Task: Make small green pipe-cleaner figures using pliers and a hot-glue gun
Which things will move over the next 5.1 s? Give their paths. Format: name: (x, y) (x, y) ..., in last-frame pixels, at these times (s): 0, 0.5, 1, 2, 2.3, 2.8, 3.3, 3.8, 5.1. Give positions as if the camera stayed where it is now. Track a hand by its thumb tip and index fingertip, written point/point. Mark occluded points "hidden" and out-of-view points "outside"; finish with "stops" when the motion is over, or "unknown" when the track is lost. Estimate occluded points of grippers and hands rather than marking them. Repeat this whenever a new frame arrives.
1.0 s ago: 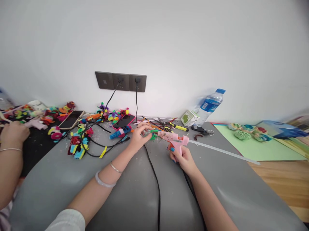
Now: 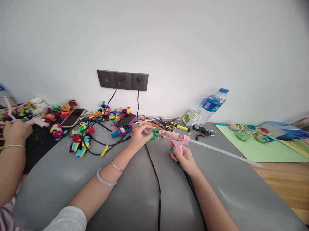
pink hot-glue gun: (176, 139) (177, 139) (177, 139) (178, 139) (179, 138) (223, 148) (234, 163) (220, 157) (221, 158)
right hand: (171, 146)/(173, 155) (172, 146)/(173, 155) (172, 145)/(175, 158) (171, 145)/(175, 158) (172, 144)/(169, 146) (209, 151)/(206, 148) (220, 165)/(224, 172) (211, 151)/(213, 147) (161, 129)/(161, 131)

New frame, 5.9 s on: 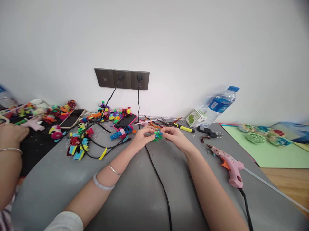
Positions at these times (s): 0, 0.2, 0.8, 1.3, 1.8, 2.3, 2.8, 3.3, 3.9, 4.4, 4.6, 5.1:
right hand: (159, 133)/(161, 135) (159, 133)/(161, 136) (159, 132)/(160, 135) (159, 133)/(160, 135) (158, 133)/(160, 135) (158, 132)/(160, 135) (159, 131)/(162, 131) (158, 132)/(162, 132) (158, 132)/(162, 132) (159, 133)/(163, 130) (159, 132)/(163, 130) (158, 134)/(160, 129)

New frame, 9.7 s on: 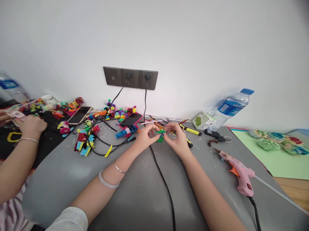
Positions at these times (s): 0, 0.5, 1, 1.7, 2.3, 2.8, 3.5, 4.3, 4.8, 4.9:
right hand: (165, 134)/(166, 127) (165, 134)/(166, 127) (165, 134)/(165, 127) (164, 135)/(164, 128) (165, 136)/(163, 129) (165, 136)/(163, 129) (169, 132)/(165, 128) (165, 135)/(162, 133) stops

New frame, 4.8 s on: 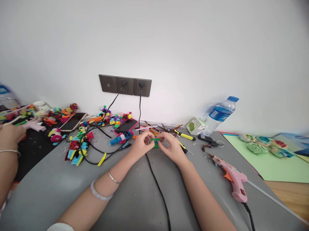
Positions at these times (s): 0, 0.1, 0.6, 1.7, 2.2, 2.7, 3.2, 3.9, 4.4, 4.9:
small green pipe-cleaner figure: (156, 141) (156, 141) (156, 140) (158, 142) (150, 131) (154, 134) (155, 138) stops
left hand: (153, 142)/(154, 140) (153, 142)/(154, 140) (154, 142)/(154, 140) (155, 145)/(156, 142) (150, 133)/(149, 131) (153, 135)/(152, 133) (156, 139)/(154, 138) stops

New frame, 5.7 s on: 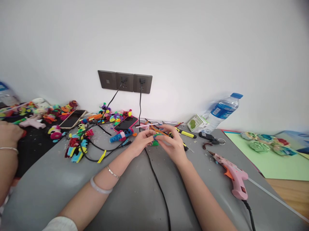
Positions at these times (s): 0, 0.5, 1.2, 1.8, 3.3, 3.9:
right hand: (159, 138)/(155, 139) (157, 138)/(160, 132) (157, 138)/(156, 137) (157, 139)/(155, 138) (158, 137)/(157, 134) (161, 135)/(160, 134)

